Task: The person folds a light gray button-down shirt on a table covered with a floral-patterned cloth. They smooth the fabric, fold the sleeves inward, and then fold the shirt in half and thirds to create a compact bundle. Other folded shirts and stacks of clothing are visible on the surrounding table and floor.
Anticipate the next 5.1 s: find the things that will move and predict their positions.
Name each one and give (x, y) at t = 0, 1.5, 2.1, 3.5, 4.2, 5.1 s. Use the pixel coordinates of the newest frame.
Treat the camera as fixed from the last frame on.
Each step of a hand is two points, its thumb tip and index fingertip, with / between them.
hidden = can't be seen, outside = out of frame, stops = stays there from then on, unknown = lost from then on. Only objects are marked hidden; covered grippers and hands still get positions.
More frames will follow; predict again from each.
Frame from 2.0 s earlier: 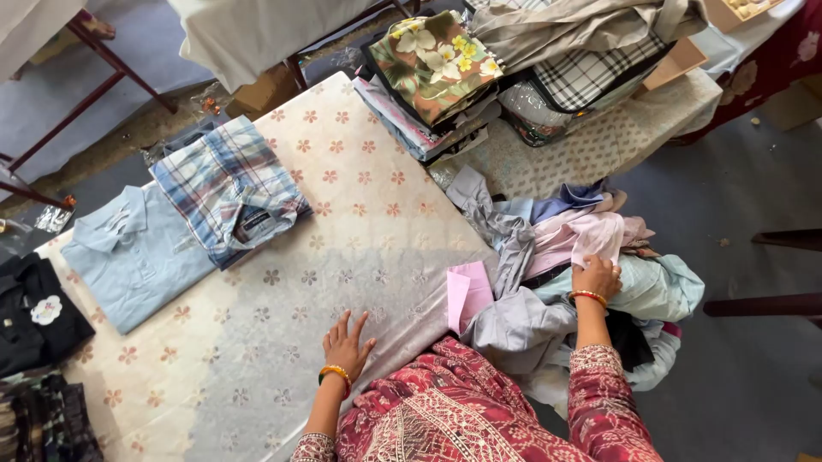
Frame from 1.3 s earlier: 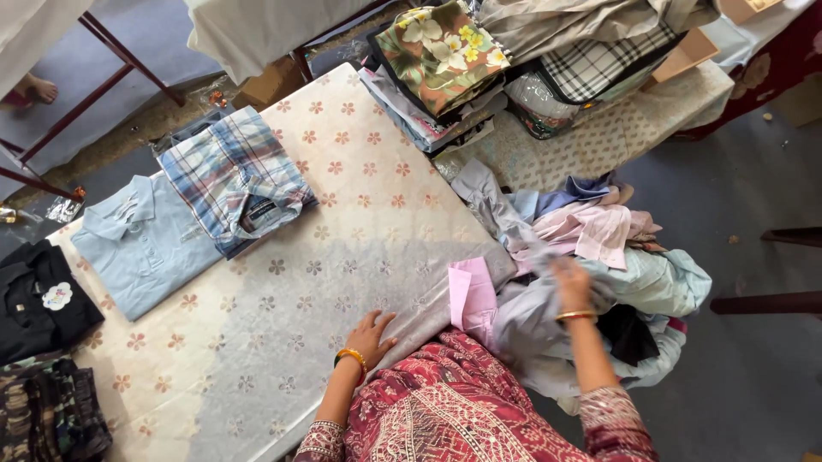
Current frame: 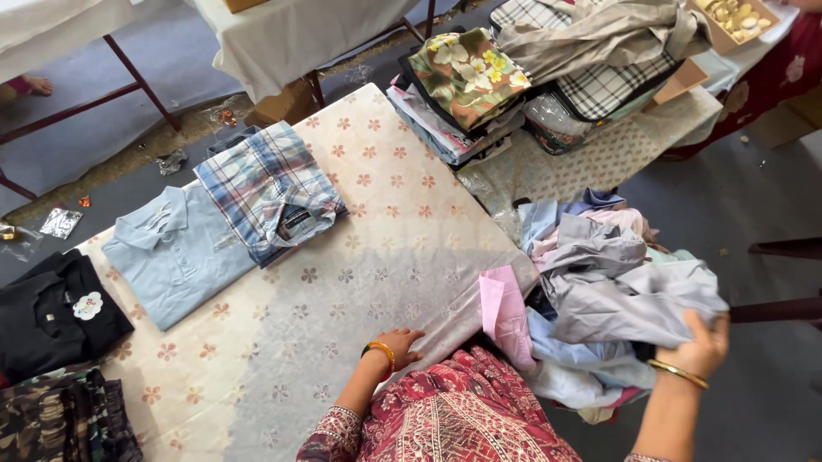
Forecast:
light gray button-down shirt: (616, 289) (584, 273) (410, 261) (325, 312) (323, 312) (451, 165)
left hand: (421, 357)/(422, 333) (579, 358)/(552, 364) (176, 275)/(230, 237) (273, 385)/(269, 375) (298, 372)/(261, 347) (369, 274)/(384, 249)
right hand: (685, 314)/(712, 285) (600, 273)/(615, 261) (608, 264)/(619, 250) (362, 305)/(353, 294) (359, 293)/(357, 265) (488, 6)/outside

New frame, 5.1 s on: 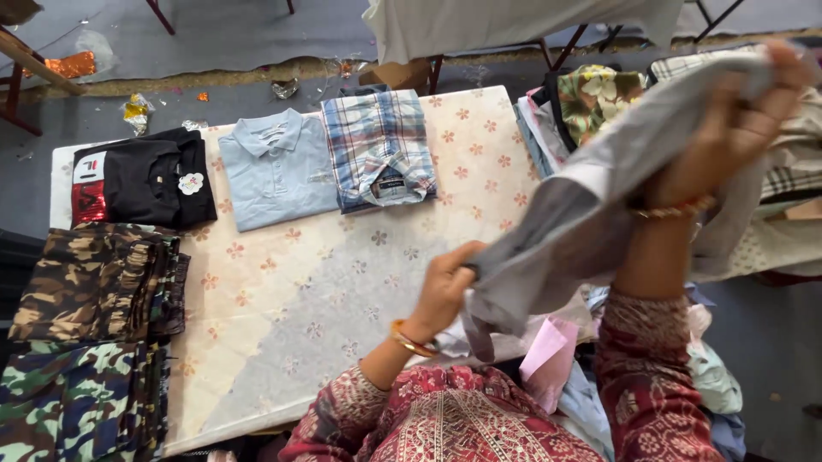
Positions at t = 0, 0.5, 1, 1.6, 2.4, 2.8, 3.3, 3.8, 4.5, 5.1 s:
light gray button-down shirt: (597, 205) (405, 251) (410, 262) (394, 268) (421, 280) (400, 268) (367, 227) (367, 240) (380, 241) (385, 242)
left hand: (469, 273)/(491, 256) (303, 298)/(309, 294) (262, 313)/(259, 310) (255, 372)/(240, 340) (335, 243)/(332, 244) (261, 236)/(262, 229) (296, 256)/(280, 231) (295, 347)/(265, 352) (273, 334)/(257, 332) (284, 350)/(270, 344)
right hand: (730, 71)/(768, 55) (410, 246)/(407, 206) (529, 308)/(551, 289) (535, 289)/(545, 267) (507, 229)/(519, 198) (524, 191)/(524, 188) (494, 224)/(500, 199) (488, 284)/(501, 260) (497, 283)/(512, 258) (496, 287)/(501, 268)

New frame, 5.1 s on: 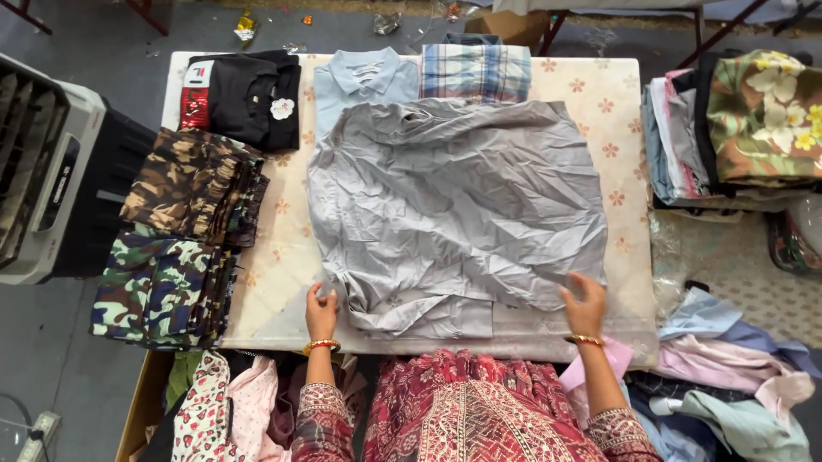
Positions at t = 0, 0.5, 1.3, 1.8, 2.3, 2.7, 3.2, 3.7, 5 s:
light gray button-down shirt: (452, 212) (456, 206) (458, 206) (454, 206) (454, 191) (468, 195) (470, 214) (463, 220) (456, 218)
left hand: (333, 292)/(321, 283) (336, 293)/(330, 282) (335, 295)/(330, 284) (336, 292)/(345, 276) (337, 248)/(335, 244) (348, 252)/(338, 248) (323, 267)/(321, 260) (352, 273)/(344, 260) (337, 278)/(332, 277)
right hand: (560, 291)/(572, 272) outside outside (446, 326)/(429, 301) (505, 166)/(509, 148) (561, 322)/(563, 286) (605, 291)/(610, 284) (540, 251)/(543, 233) (524, 197)/(532, 189)

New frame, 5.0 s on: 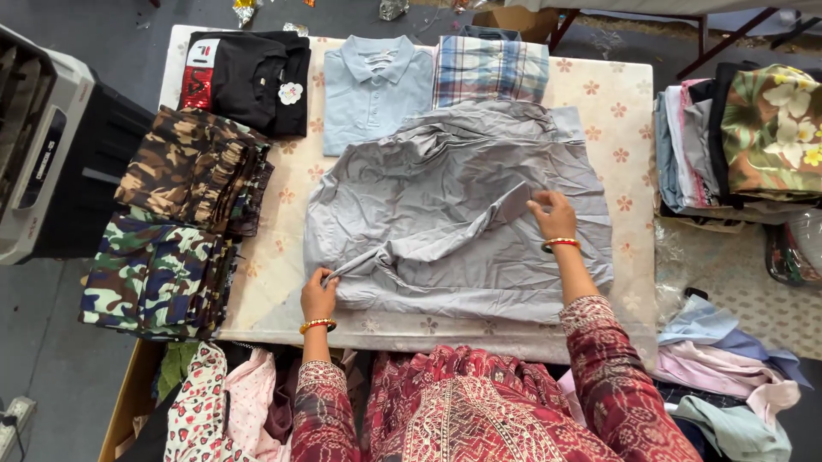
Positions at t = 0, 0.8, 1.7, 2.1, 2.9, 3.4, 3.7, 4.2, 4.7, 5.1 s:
left hand: (336, 277)/(331, 276) (333, 281)/(327, 279) (334, 281)/(330, 279) (337, 283)/(334, 280) (340, 284)/(334, 273) (333, 271)/(335, 262) (342, 275)/(342, 265) (431, 319)/(432, 298) (402, 299)/(396, 273) (377, 299)/(367, 272)
right hand: (529, 203)/(538, 195) (515, 213)/(510, 211) (562, 198)/(560, 201) (521, 223)/(507, 210) (545, 256)/(545, 250) (595, 287)/(610, 287) (597, 291)/(611, 285) (476, 321)/(467, 295) (539, 296)/(556, 270) (537, 292)/(552, 264)

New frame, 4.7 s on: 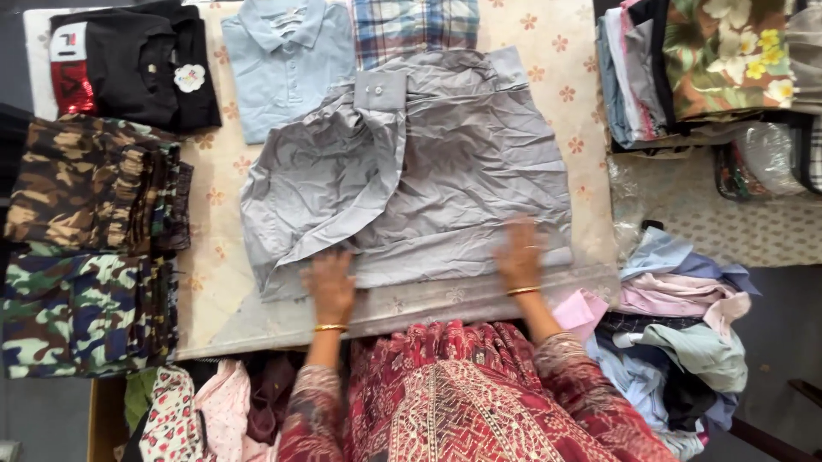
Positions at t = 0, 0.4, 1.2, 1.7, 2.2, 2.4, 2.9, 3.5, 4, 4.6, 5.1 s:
left hand: (356, 277)/(345, 252) (332, 281)/(315, 256) (320, 278)/(304, 252) (299, 278)/(276, 260) (304, 278)/(298, 269) (308, 277)/(290, 267) (412, 252)/(417, 232) (340, 266)/(325, 241) (333, 258)/(325, 254) (413, 267)/(413, 238) (349, 261)/(331, 236)
right hand: (494, 249)/(508, 220) (493, 245)/(504, 213) (468, 177)/(476, 148) (510, 215)/(535, 208) (528, 239)/(554, 221) (530, 240)/(555, 222) (433, 262)/(429, 234) (529, 235)/(547, 207) (530, 227)/(547, 215) (460, 251)/(469, 221) (533, 229)/(552, 204)

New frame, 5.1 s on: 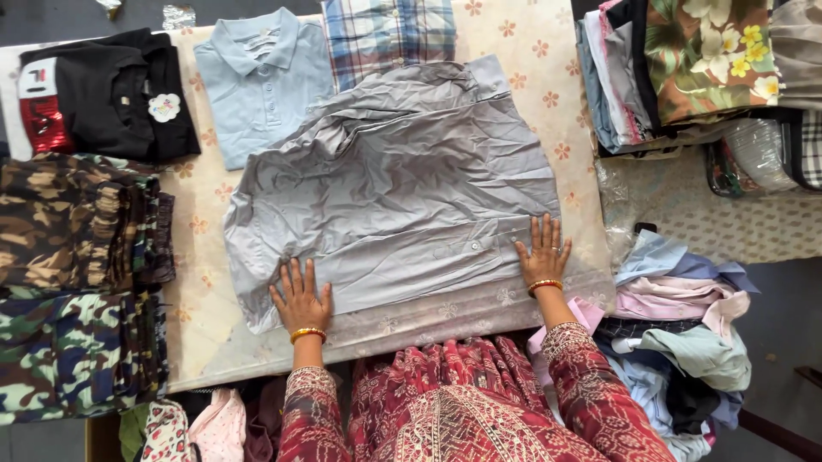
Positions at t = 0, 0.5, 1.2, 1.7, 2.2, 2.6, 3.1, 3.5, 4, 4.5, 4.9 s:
light gray button-down shirt: (396, 195) (388, 189) (394, 210) (385, 216) (387, 220) (392, 223) (393, 224) (391, 217) (396, 213) (401, 214) (405, 228)
left hand: (328, 283)/(308, 258) (263, 291)/(215, 298) (263, 321)/(227, 289) (319, 283)/(301, 266) (337, 276)/(326, 258) (320, 300)/(308, 271) (323, 296)/(314, 269) (355, 284)/(342, 257) (324, 232)/(308, 210) (294, 157)/(295, 142) (276, 172)/(274, 167)
right hand: (515, 242)/(534, 215) (522, 241)/(569, 220) (538, 264)/(568, 245) (502, 256)/(518, 225) (491, 244)/(504, 218) (486, 265)/(511, 238) (483, 266)/(507, 238) (492, 252)/(511, 222) (522, 195)/(524, 182) (511, 130)/(504, 120) (545, 167)/(541, 165)

